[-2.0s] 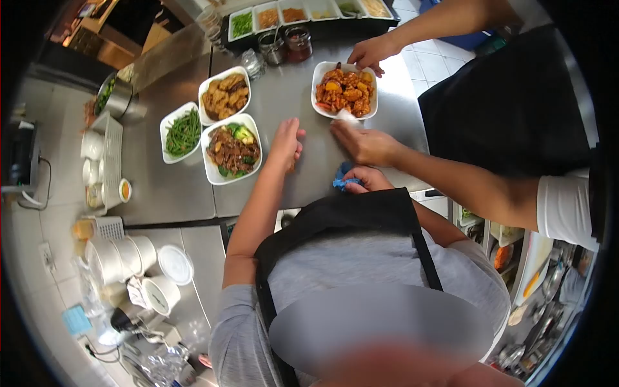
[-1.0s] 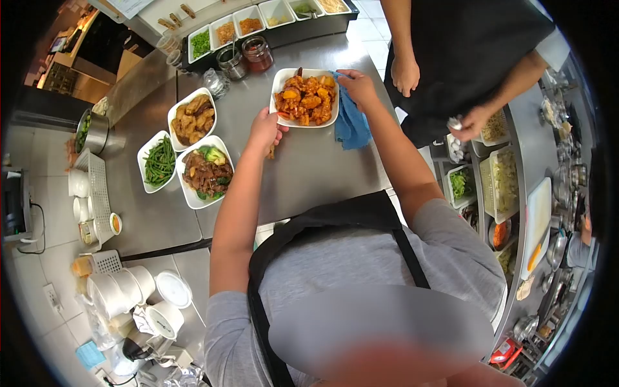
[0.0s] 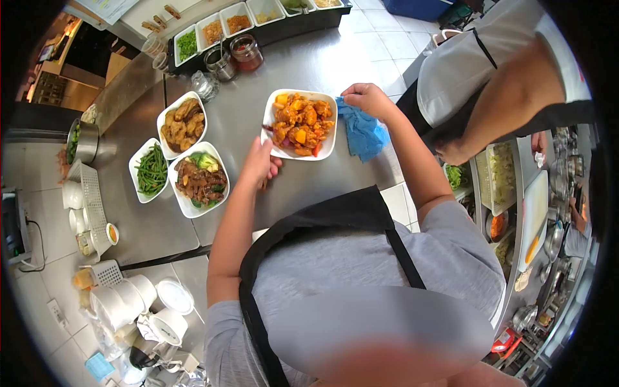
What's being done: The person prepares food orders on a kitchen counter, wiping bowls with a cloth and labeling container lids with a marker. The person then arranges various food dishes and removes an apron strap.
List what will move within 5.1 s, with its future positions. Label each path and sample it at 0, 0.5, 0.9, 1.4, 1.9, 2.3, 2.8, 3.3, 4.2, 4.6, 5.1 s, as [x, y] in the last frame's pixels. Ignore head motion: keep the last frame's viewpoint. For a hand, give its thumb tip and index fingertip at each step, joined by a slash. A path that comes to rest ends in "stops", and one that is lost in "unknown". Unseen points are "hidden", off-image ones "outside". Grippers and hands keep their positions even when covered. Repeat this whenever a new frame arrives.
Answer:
white square bowl of orange glazed chicken: [300, 124] [306, 131] [306, 132] [306, 131] [306, 128] [305, 128] [303, 134] [306, 136] [260, 119] [252, 111] [252, 112]
blue cloth: [364, 132] [362, 130] [363, 137] [366, 141] [365, 141] [366, 132] [366, 129] [352, 117] [315, 132] stops
wooden clothespin: [264, 184] [251, 154] [252, 157] [253, 162] [254, 167] [257, 173] [258, 195] [252, 151] [254, 180] stops
left hand: [266, 136]/[275, 143] [270, 113]/[274, 119] [269, 113]/[273, 119] [268, 114]/[273, 122] [263, 123]/[272, 131] [264, 126]/[273, 134] [265, 147]/[273, 155] [274, 112]/[276, 118] [239, 145]/[244, 145] [242, 142]/[248, 147] [242, 141]/[248, 147]
right hand: [345, 97]/[343, 96] [334, 97]/[332, 94] [335, 102]/[330, 102] [349, 121]/[343, 121] [345, 113]/[334, 111] [353, 105]/[343, 108] [361, 107]/[354, 105] [347, 100]/[344, 97] [305, 94]/[303, 91] [299, 5]/[300, 4] [320, 50]/[315, 38]

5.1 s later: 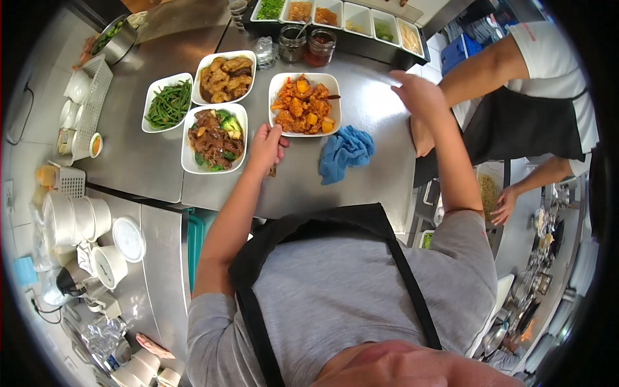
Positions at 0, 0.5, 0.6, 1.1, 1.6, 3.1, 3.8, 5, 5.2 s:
white square bowl of orange glazed chicken: [305, 104] [304, 104] [304, 103] [304, 105] [304, 105] [304, 105] [301, 89] [153, 162] [155, 160]
blue cloth: [345, 152] [345, 152] [345, 152] [345, 152] [345, 152] [345, 152] [345, 152] [313, 110] [296, 122]
wooden clothespin: [272, 170] [272, 171] [272, 171] [272, 171] [272, 170] [272, 169] [273, 162] [192, 224] [191, 205]
small metal tongs: hidden [342, 94] [332, 95] [385, 30] hidden [384, 28] hidden hidden hidden
left hand: [278, 125]/[279, 133] [278, 125]/[279, 133] [278, 125]/[280, 133] [278, 126]/[280, 133] [277, 126]/[280, 131] [279, 126]/[280, 123] [270, 120]/[275, 112] [163, 194]/[171, 191] [163, 185]/[169, 181]
right hand: [395, 86]/[396, 74] [375, 106]/[369, 101] [362, 107]/[360, 101] [400, 35]/[401, 36] [367, 14]/[377, 16] [364, 73]/[360, 70] [352, 13]/[351, 11] [315, 121]/[314, 103] [300, 127]/[299, 110]

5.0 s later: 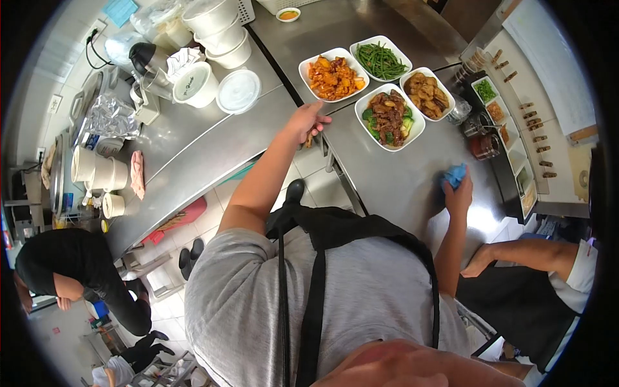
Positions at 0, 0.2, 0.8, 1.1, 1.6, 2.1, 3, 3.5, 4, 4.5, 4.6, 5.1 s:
white square bowl of orange glazed chicken: [333, 76] [334, 77] [296, 86] [301, 84] [331, 73] stops
blue cloth: [454, 175] [438, 170] [359, 80] [358, 116] [455, 172] [462, 180] [462, 180] [462, 180] [462, 180] [462, 180] [462, 180] hidden
wooden clothespin: [309, 141] [324, 131] [267, 129] [269, 124] [313, 130] [281, 130] [241, 124] [333, 81] [406, 60] stops
left hand: [320, 101]/[323, 107] [325, 96]/[329, 100] [270, 101]/[279, 101] [275, 96]/[283, 99] [320, 93]/[324, 97] [247, 85]/[269, 86] [202, 115]/[232, 122] [258, 169]/[257, 159] [239, 181]/[225, 178] [214, 193]/[207, 189] [207, 205]/[200, 200] [194, 227]/[184, 218]
right hand: [448, 182]/[459, 172] [438, 175]/[447, 166] [328, 77]/[323, 76] [352, 108]/[347, 103] [450, 174]/[469, 170] [334, 101]/[335, 106] [240, 110]/[242, 105] [422, 45]/[423, 41] [415, 43]/[419, 40] [286, 25]/[287, 19] [238, 49]/[238, 44] [162, 155]/[162, 150]

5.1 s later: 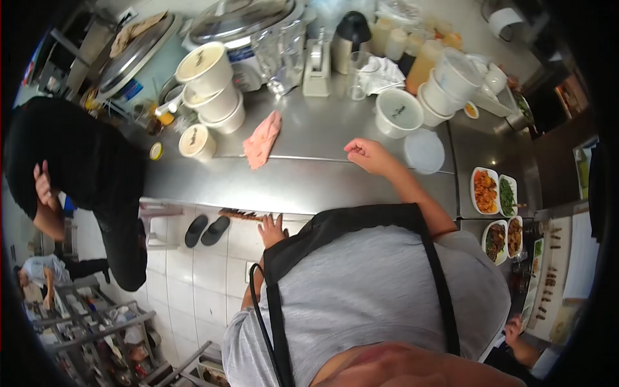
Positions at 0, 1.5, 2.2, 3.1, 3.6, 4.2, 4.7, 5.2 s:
left hand: [285, 230]/[279, 215] [275, 241]/[258, 235] [279, 303]/[269, 302] [277, 301]/[274, 304] [330, 253]/[331, 259] [319, 272]/[317, 280] [319, 263]/[318, 274] [230, 360]/[226, 349]
right hand: [350, 159]/[348, 152] [414, 170]/[426, 150] [416, 170]/[426, 149] [417, 170]/[428, 149] [414, 217]/[403, 215] [370, 230]/[368, 227] [383, 223]/[380, 220] [416, 212]/[413, 208]

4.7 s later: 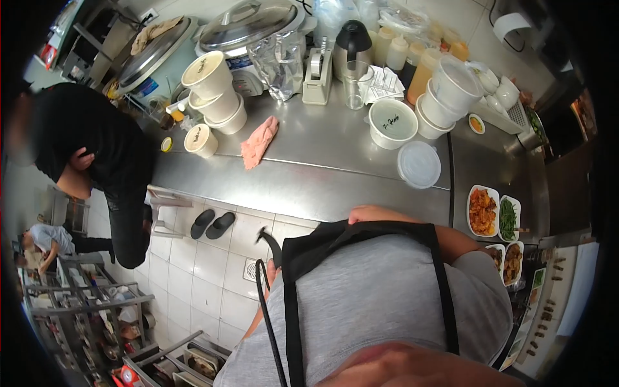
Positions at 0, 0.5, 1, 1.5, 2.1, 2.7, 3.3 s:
left hand: [285, 261]/[284, 271] [184, 329]/[184, 319] outside [118, 325]/[115, 311] [125, 299]/[124, 285] [40, 269]/[39, 247] [72, 271]/[63, 215]
right hand: [352, 231]/[351, 228] [396, 225]/[394, 221] [385, 223]/[378, 219] [377, 225]/[370, 220] [385, 220]/[378, 215] [236, 201]/[210, 171] [112, 223]/[117, 210]

